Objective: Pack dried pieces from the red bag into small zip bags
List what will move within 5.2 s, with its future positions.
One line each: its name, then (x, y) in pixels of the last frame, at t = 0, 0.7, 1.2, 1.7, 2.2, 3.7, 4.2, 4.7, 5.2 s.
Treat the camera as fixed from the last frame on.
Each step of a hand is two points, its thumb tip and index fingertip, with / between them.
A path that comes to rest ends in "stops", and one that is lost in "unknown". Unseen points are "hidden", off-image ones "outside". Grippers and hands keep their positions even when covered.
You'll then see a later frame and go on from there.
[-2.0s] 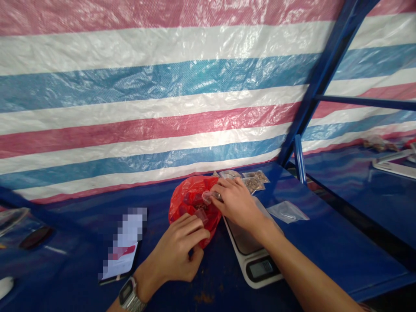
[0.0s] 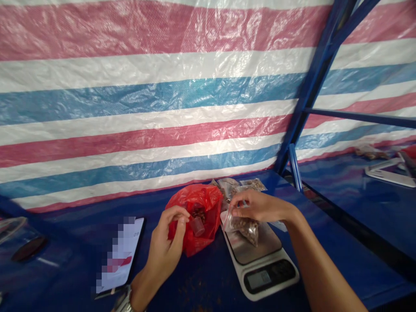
small clear zip bag: (242, 225) (246, 224) (246, 224) (245, 223) (220, 207) (192, 217) (201, 224) (238, 175) (230, 183)
left hand: (182, 217)/(184, 213) (184, 221)/(190, 218) (184, 222)/(190, 220) (183, 223)/(192, 223) (193, 220)/(193, 209) (188, 213)/(190, 212) (190, 218)/(194, 220) (177, 206)/(172, 214) (183, 221)/(176, 199)
right hand: (231, 212)/(229, 213) (233, 181)/(231, 185) (232, 181)/(230, 184) (234, 209)/(232, 208) (214, 205)/(219, 202) (192, 210)/(193, 215) (198, 208)/(199, 217) (242, 168)/(241, 170) (216, 198)/(208, 189)

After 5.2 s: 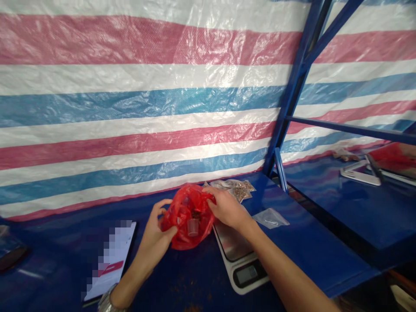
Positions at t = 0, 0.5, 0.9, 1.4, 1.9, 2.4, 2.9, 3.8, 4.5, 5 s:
red plastic bag: (189, 217) (184, 209) (177, 208) (177, 208) (177, 208) (177, 208) (177, 208) (177, 208) (180, 214) (182, 215)
small clear zip bag: (270, 218) (270, 218) (270, 218) (248, 193) (169, 222) (172, 218) (148, 214) (145, 215) (153, 216) (145, 215)
small clear measuring cup: (193, 227) (193, 227) (193, 227) hidden hidden hidden hidden (174, 224) hidden hidden
left hand: (175, 224)/(169, 203) (170, 216)/(162, 201) (167, 215)/(158, 197) (184, 226)/(188, 223) (176, 209)/(184, 205) (178, 212)/(182, 203) (146, 208)/(154, 204) (148, 209)/(149, 203) (169, 214)/(154, 211) (166, 209)/(152, 208)
right hand: (208, 200)/(200, 193) (208, 199)/(204, 194) (267, 199)/(264, 191) (256, 200)/(250, 198) (178, 212)/(169, 212) (182, 203)/(178, 209) (172, 214)/(170, 218) (176, 227)/(176, 221) (191, 209)/(184, 206) (192, 210)/(188, 204)

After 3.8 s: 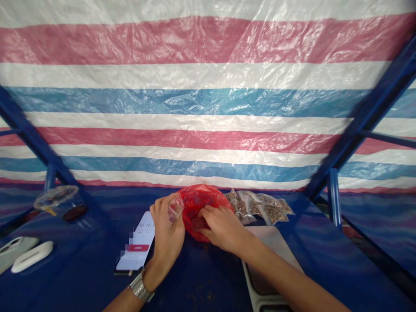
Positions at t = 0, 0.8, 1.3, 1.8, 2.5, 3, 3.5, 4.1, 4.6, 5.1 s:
red plastic bag: (203, 208) (206, 215) (209, 218) (210, 220) (213, 227) (210, 220) (210, 222) (208, 225) (205, 218) (209, 231)
small clear zip bag: (176, 208) (180, 210) (175, 208) (184, 211) (187, 215) (184, 219) (178, 211) (178, 212) (170, 211) (188, 218)
small clear measuring cup: (198, 224) hidden hidden hidden hidden hidden hidden (214, 215) hidden hidden
left hand: (179, 203)/(180, 197) (195, 212)/(182, 205) (194, 207)/(182, 202) (198, 216)/(192, 205) (206, 212)/(207, 209) (198, 207)/(205, 207) (195, 211)/(201, 210) (201, 216)/(202, 206) (191, 212)/(193, 204) (207, 228)/(213, 216)
right hand: (200, 228)/(201, 222) (217, 213)/(210, 207) (217, 215)/(214, 207) (222, 217)/(215, 213) (215, 222)/(214, 212) (219, 223)/(210, 219) (226, 221)/(220, 217) (220, 219)/(217, 219) (236, 231)/(226, 229) (224, 228)/(218, 229)

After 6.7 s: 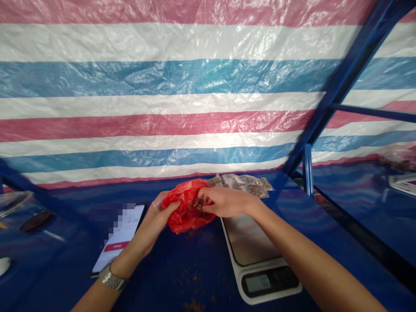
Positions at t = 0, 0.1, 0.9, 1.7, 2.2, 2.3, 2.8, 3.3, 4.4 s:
red plastic bag: (188, 206) (189, 206) (185, 217) stops
small clear zip bag: (159, 201) (160, 200) (176, 207) (175, 208) (171, 206) (171, 206) (175, 207) (178, 207) (173, 203)
small clear measuring cup: hidden (204, 202) (192, 203) (187, 203) (182, 199) (182, 198) (185, 196) (185, 195) (196, 198)
left hand: (182, 201)/(179, 195) (180, 196)/(171, 191) (185, 204)/(184, 204) (194, 208)/(187, 191) (190, 206)/(185, 194) (189, 207)/(187, 194) (187, 208)/(189, 189) (184, 203)/(187, 191) (179, 202)/(179, 192)

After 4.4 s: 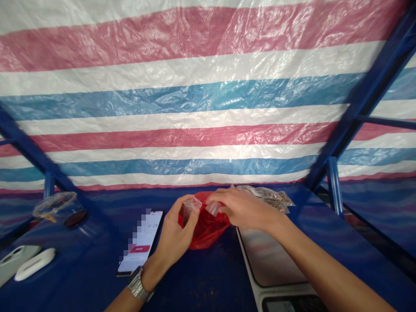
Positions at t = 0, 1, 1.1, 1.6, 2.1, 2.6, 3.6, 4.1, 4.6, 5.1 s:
red plastic bag: (205, 222) (199, 219) (199, 220) (197, 220) (197, 220) (201, 211) stops
small clear zip bag: (191, 211) (218, 253) (219, 253) (217, 253) (217, 252) (205, 227) (190, 207) (197, 227) (250, 236) (254, 233)
small clear measuring cup: (213, 207) (225, 211) (226, 211) (226, 214) (225, 217) (226, 200) (210, 200) (212, 211) (213, 224) (213, 224)
left hand: (198, 210)/(197, 200) (228, 265)/(231, 249) (228, 265)/(231, 250) (226, 263)/(228, 247) (225, 260)/(228, 241) (215, 229)/(216, 219) (197, 205)/(195, 195) (196, 211)/(202, 198) (209, 226)/(217, 215) (206, 226)/(214, 225)
right hand: (222, 207)/(207, 209) (231, 213)/(221, 214) (231, 211)/(222, 213) (231, 218)/(223, 220) (235, 222)/(225, 223) (228, 203)/(222, 203) (213, 206)/(207, 198) (204, 213)/(202, 215) (255, 218)/(255, 221) (257, 206)/(258, 211)

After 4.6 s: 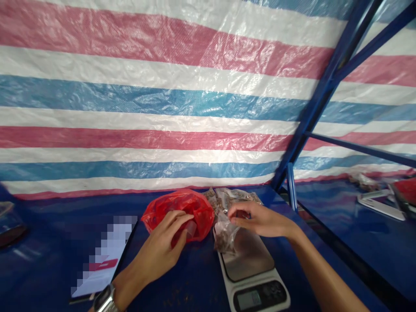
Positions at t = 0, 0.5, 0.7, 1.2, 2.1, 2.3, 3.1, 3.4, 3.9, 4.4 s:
small clear zip bag: (225, 234) (228, 232) (228, 232) (229, 234) (226, 217) (222, 220) (216, 218) (217, 222) (220, 224) (220, 226)
left hand: (186, 229)/(195, 217) (184, 229)/(191, 228) (184, 231)/(192, 230) (188, 234)/(198, 234) (222, 220)/(219, 207) (221, 223)/(219, 223) (219, 222)/(219, 224) (211, 215)/(214, 222) (214, 216)/(214, 218) (217, 217)/(215, 218)
right hand: (230, 217)/(229, 220) (231, 206)/(232, 211) (230, 205)/(233, 213) (226, 213)/(225, 214) (229, 212)/(231, 216) (228, 210)/(230, 213) (228, 209)/(229, 211) (225, 212)/(224, 207) (226, 213)/(225, 202) (223, 216)/(221, 199)

